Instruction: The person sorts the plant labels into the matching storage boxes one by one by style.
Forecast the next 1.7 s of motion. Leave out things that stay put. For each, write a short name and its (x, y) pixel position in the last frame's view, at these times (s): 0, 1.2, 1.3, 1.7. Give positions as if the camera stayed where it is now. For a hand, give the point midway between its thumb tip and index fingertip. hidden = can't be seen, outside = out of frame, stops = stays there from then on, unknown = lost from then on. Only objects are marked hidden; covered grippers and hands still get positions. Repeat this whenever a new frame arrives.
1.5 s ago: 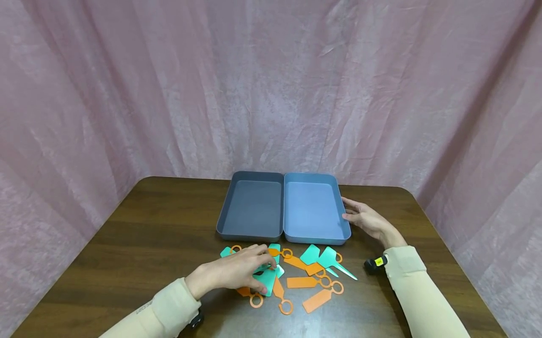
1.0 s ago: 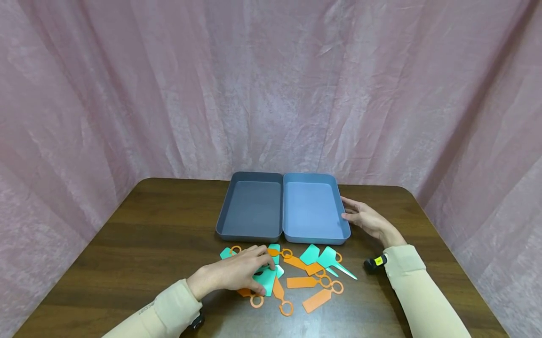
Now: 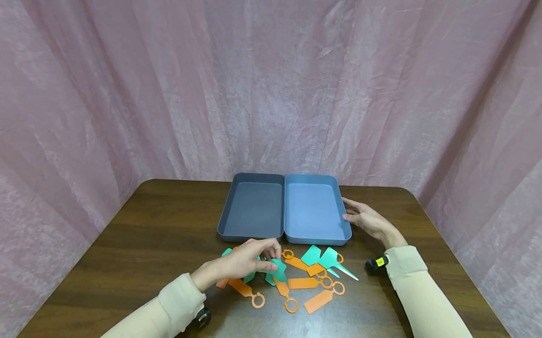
green T-shaped plant label: (276, 269) (272, 219) (270, 215) (263, 200)
left hand: (275, 264) (271, 211) (270, 207) (263, 192)

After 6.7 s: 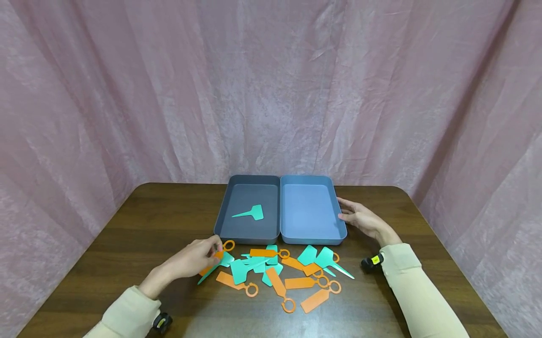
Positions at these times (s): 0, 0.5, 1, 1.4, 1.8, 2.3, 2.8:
orange ring-top plant label: (217, 257) (235, 242) (253, 232) (264, 220) (277, 211) (286, 212) (299, 206)
left hand: (219, 256) (232, 242) (250, 231) (262, 219) (275, 210) (284, 211) (296, 205)

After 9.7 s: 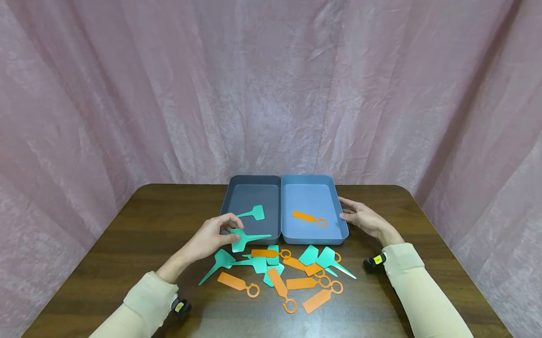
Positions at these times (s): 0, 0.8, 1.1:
green T-shaped plant label: (242, 239) (242, 218) (243, 208)
left hand: (240, 233) (240, 211) (241, 200)

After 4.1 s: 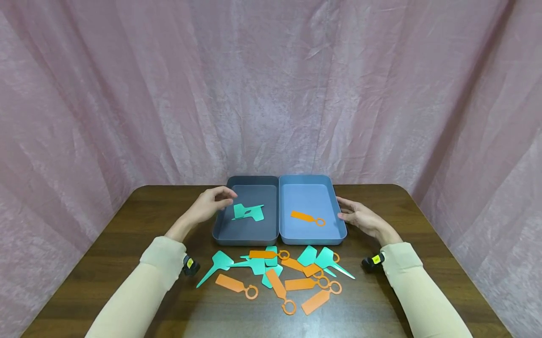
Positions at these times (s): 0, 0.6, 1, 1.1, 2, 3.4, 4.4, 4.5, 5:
green T-shaped plant label: (220, 262) (220, 262) (220, 262) (220, 262) (221, 263) (217, 250) (228, 229) (229, 227) (232, 213)
left hand: (233, 199) (222, 217) (218, 229) (217, 233) (222, 260) (222, 246) (228, 223) (229, 221) (232, 205)

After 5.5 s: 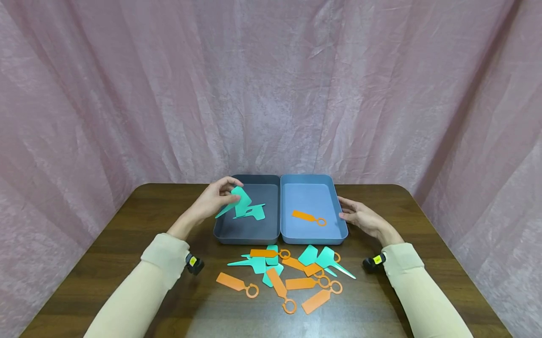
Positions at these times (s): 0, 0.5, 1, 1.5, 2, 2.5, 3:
green T-shaped plant label: (238, 199) (241, 192) (246, 191) (251, 194) (255, 217) stops
left hand: (240, 191) (244, 182) (249, 182) (254, 185) (254, 187) (246, 208) (237, 231)

